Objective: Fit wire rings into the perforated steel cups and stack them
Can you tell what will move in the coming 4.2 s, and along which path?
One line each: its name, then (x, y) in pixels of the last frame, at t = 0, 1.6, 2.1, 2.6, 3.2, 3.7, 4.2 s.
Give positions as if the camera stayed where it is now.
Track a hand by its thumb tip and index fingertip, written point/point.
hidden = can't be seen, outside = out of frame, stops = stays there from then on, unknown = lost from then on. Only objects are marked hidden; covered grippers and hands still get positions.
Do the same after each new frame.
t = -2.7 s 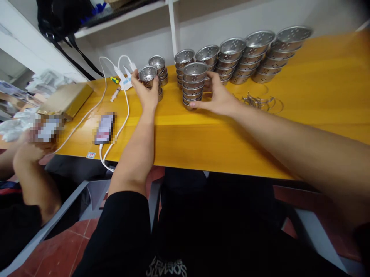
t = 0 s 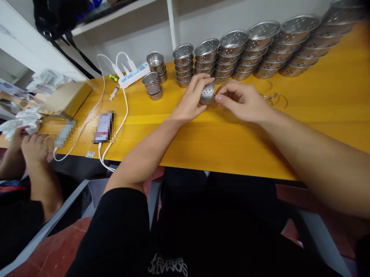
perforated steel cup: (207, 93) (195, 98) (195, 99) (195, 99) hidden hidden hidden
perforated steel cup: (151, 82) (151, 82) (151, 82) (150, 78) (208, 88) (208, 91) (212, 93)
wire ring: hidden hidden hidden hidden (214, 92) (218, 89) (223, 88)
left hand: (211, 104)/(216, 81) (198, 108)/(193, 92) (159, 73)/(136, 66) (157, 78)/(140, 71) (214, 103)/(217, 74) (210, 100)/(217, 77) (208, 102)/(223, 82)
right hand: (213, 97)/(214, 101) (240, 102)/(236, 103) (234, 106)/(233, 106) (235, 99)/(236, 97) (212, 105)/(201, 91) (216, 97)/(219, 96) (216, 99)/(225, 99)

